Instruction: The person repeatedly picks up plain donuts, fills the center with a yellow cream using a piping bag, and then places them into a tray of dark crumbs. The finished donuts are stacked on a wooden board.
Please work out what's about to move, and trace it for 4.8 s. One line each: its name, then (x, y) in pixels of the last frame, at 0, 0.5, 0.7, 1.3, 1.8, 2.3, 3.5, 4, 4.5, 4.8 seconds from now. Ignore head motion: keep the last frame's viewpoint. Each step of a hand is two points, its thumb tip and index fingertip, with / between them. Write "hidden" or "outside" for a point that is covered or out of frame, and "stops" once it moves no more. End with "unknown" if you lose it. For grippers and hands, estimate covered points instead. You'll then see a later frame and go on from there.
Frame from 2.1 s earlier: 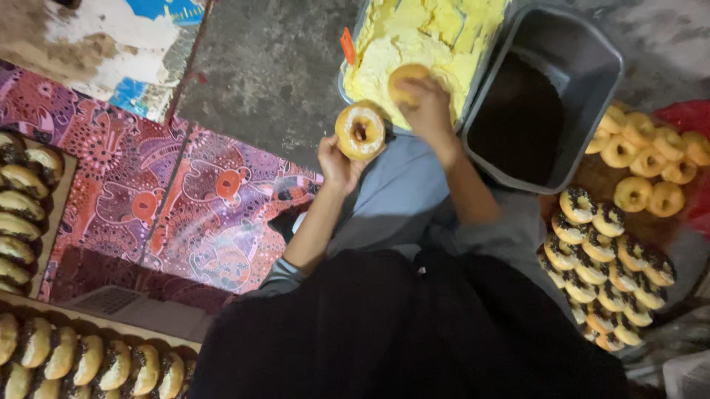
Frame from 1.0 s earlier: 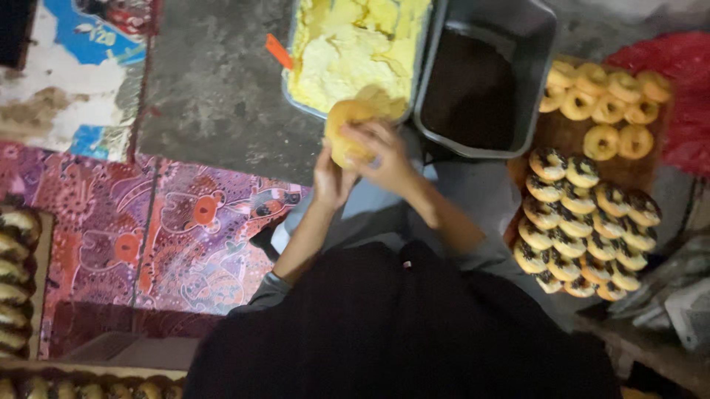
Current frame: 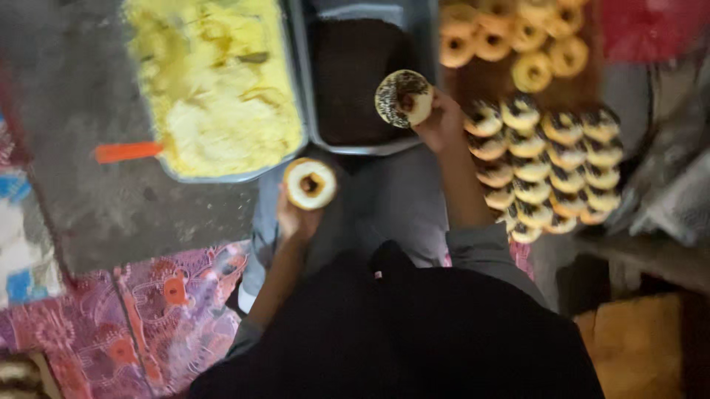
ring donut: (404, 99) (582, 94) (566, 98) stops
ring donut: (309, 184) (313, 172) (316, 167) (355, 192) (346, 88) (489, 100) (608, 94) stops
ring donut: (567, 57) (567, 57) (567, 57) (567, 57) (567, 57) (567, 57) (548, 63) (462, 105) (331, 169) (291, 96)
ring donut: (531, 72) (531, 72) (531, 72) (531, 72) (531, 72) (531, 72) (531, 72) (529, 61) (321, 191) (251, 201)
left hand: (279, 185)/(303, 169) (289, 169)/(309, 151) (291, 163)/(313, 145) (328, 166)/(347, 167) (290, 174)/(307, 165) (276, 168)/(299, 161) (286, 145)/(313, 142) (288, 149)/(314, 147) (322, 186)/(313, 178) (252, 206)/(242, 194)
right hand: (434, 100)/(421, 84) (596, 102)/(597, 99) (583, 100)/(586, 99) (367, 160)/(350, 157) (345, 105)/(335, 92) (516, 107)/(508, 92) (584, 57)/(612, 57) (561, 42)/(591, 24) (350, 154)/(332, 150) (291, 117)/(289, 98)

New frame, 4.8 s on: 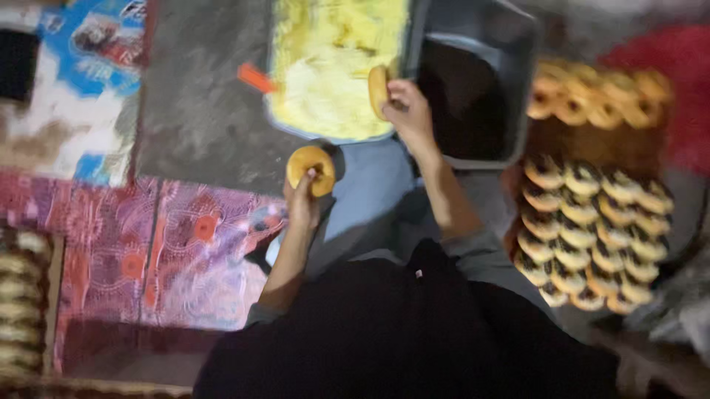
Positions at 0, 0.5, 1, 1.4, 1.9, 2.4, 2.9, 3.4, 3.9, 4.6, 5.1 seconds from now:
ring donut: (378, 91) (310, 112) (312, 125) (314, 130) (322, 129) (328, 166) (431, 123) (519, 139) (547, 144) stops
ring donut: (309, 170) (296, 169) (303, 162) (317, 166) (315, 162) (311, 164) (382, 182) (368, 176) (373, 175) (428, 144) (435, 124)
left hand: (312, 173)/(305, 160) (263, 170)/(293, 155) (275, 168)/(298, 153) (292, 171)/(306, 157) (292, 166)/(306, 149) (292, 165)/(312, 149) (359, 174)/(382, 167) (342, 170)/(364, 163) (347, 166)/(369, 158) (389, 156)/(409, 160) (388, 149)/(415, 159)
right hand: (379, 105)/(383, 90) (313, 141)/(302, 124) (315, 151)/(308, 132) (315, 146)/(306, 124) (318, 151)/(323, 128) (345, 200)/(326, 166) (431, 137)/(431, 120) (544, 148)/(537, 136) (560, 147)/(561, 147) (442, 138)/(435, 139) (445, 128)/(443, 115)

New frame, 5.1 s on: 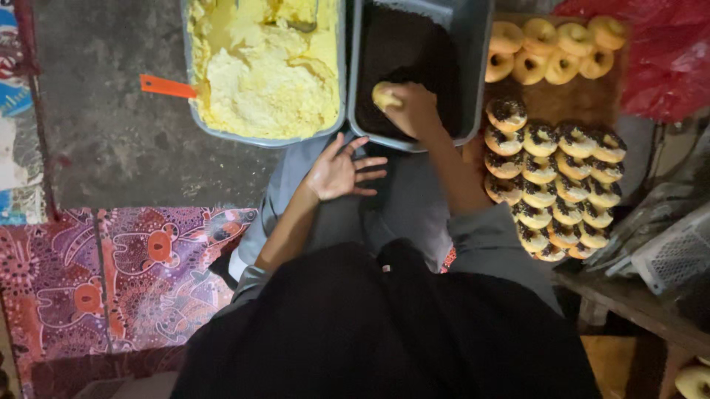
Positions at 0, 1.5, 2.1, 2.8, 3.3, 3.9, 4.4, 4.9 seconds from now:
ring donut: (388, 96) (539, 114) stops
ring donut: (539, 35) (539, 35) (521, 55) (358, 226) (216, 125) (201, 157) (215, 173) (227, 197)
ring donut: (504, 37) (504, 37) (497, 38) (329, 191) (219, 199) (231, 179) (227, 195) (233, 199)
left hand: (340, 132)/(369, 139) (348, 152)/(352, 147) (351, 153)/(354, 151) (301, 170)/(332, 160) (208, 184)/(233, 163) (227, 172)/(249, 157) (219, 167)/(247, 149) (222, 165)/(258, 151)
right hand: (399, 100)/(396, 85) (540, 62)/(542, 69) (489, 40)/(503, 31) (357, 191)/(344, 174) (262, 130)/(244, 108) (256, 160)/(237, 142) (272, 173)/(249, 167) (293, 203)/(265, 180)

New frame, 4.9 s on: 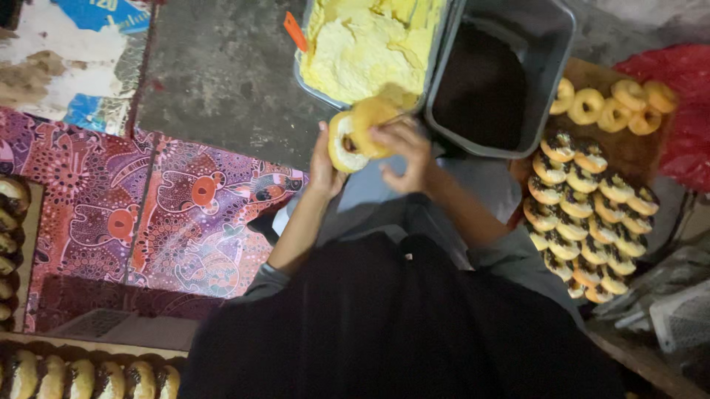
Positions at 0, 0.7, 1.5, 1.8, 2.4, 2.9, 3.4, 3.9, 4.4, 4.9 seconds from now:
ring donut: (375, 125) (424, 123) (465, 98) (525, 142) (604, 171) stops
ring donut: (347, 142) (383, 146) (397, 165) (383, 156) (392, 141) (413, 169) (445, 106) (498, 136) (632, 192) (501, 104)
left hand: (321, 121)/(353, 118) (362, 141)/(385, 132) (376, 156)/(399, 152) (367, 147)/(392, 144) (380, 124)/(402, 124) (412, 143)/(427, 158) (415, 128)/(438, 147) (399, 121)/(426, 139) (408, 115)/(433, 140) (411, 103)/(436, 138)
right hand: (382, 166)/(372, 136) (415, 146)/(427, 117) (467, 107)/(470, 88) (543, 156)/(535, 137) (614, 184)/(614, 181) (458, 180)/(460, 162) (454, 100)/(454, 90) (530, 136)/(522, 123) (645, 207)/(652, 198) (514, 111)/(519, 92)

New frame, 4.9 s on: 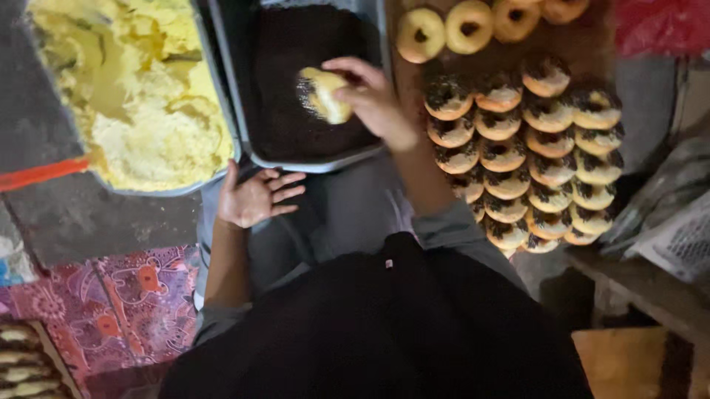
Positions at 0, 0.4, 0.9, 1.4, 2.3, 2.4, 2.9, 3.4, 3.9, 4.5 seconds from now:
ring donut: (545, 75) (545, 75) (545, 75) (545, 75) (561, 63) stops
ring donut: (324, 94) (346, 114) (626, 72) (612, 74) (615, 55) (618, 62) stops
ring donut: (515, 18) (515, 18) (515, 18) (515, 18) (515, 18) (515, 18) (515, 18) outside outside (242, 274)
ring donut: (468, 27) (468, 27) (468, 27) (468, 27) (468, 27) (468, 27) (468, 27) (468, 27) outside (230, 267)
left hand: (228, 158)/(276, 174) (226, 158)/(275, 174) (230, 170)/(282, 179) (232, 168)/(285, 176) (224, 174)/(276, 180) (222, 174)/(274, 180) (223, 176)/(274, 182) (229, 172)/(275, 184) (236, 174)/(281, 185) (195, 265)/(230, 228)
right hand: (338, 96)/(333, 68) (378, 113)/(373, 89) (658, 72)/(654, 64) (653, 84)/(661, 69) (545, 70)/(607, 44) (548, 44)/(596, 22) (452, 16)/outside (470, 4)/outside outside (265, 245)/(270, 218)

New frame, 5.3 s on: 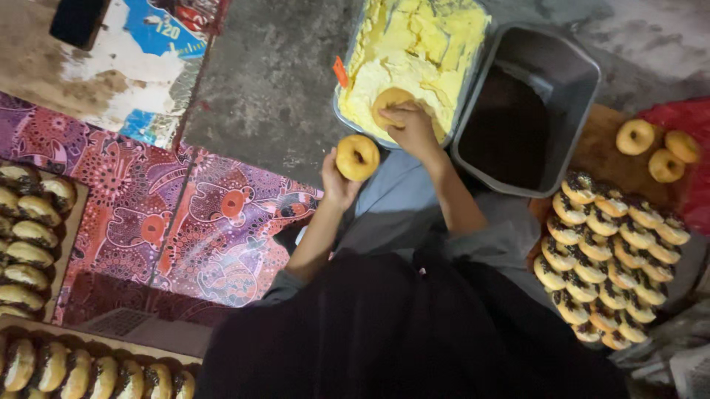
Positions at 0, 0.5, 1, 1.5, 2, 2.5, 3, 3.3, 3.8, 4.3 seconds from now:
ring donut: (393, 107) (386, 121) (364, 152) (421, 158) (461, 145) (508, 126) (510, 155) (587, 180) (595, 168) (607, 162)
ring donut: (357, 157) (360, 154) (352, 157) (399, 153) (406, 160) (411, 175) (424, 191) (414, 184) (446, 180) (446, 204)
left hand: (332, 149)/(356, 144) (336, 149)/(358, 139) (333, 142)/(359, 134) (390, 164)/(397, 141) (385, 156)/(408, 146) (392, 164)/(416, 159) (407, 175)/(430, 179) (401, 166)/(423, 168) (440, 156)/(463, 168) (458, 172)/(467, 191)
right hand: (388, 133)/(381, 116) (381, 144)/(376, 127) (376, 168)/(370, 145) (414, 165)/(419, 152) (431, 162)/(445, 142) (513, 133)/(509, 114) (516, 160)/(515, 148) (593, 199)/(592, 187) (602, 175)/(607, 172) (482, 186)/(466, 178)

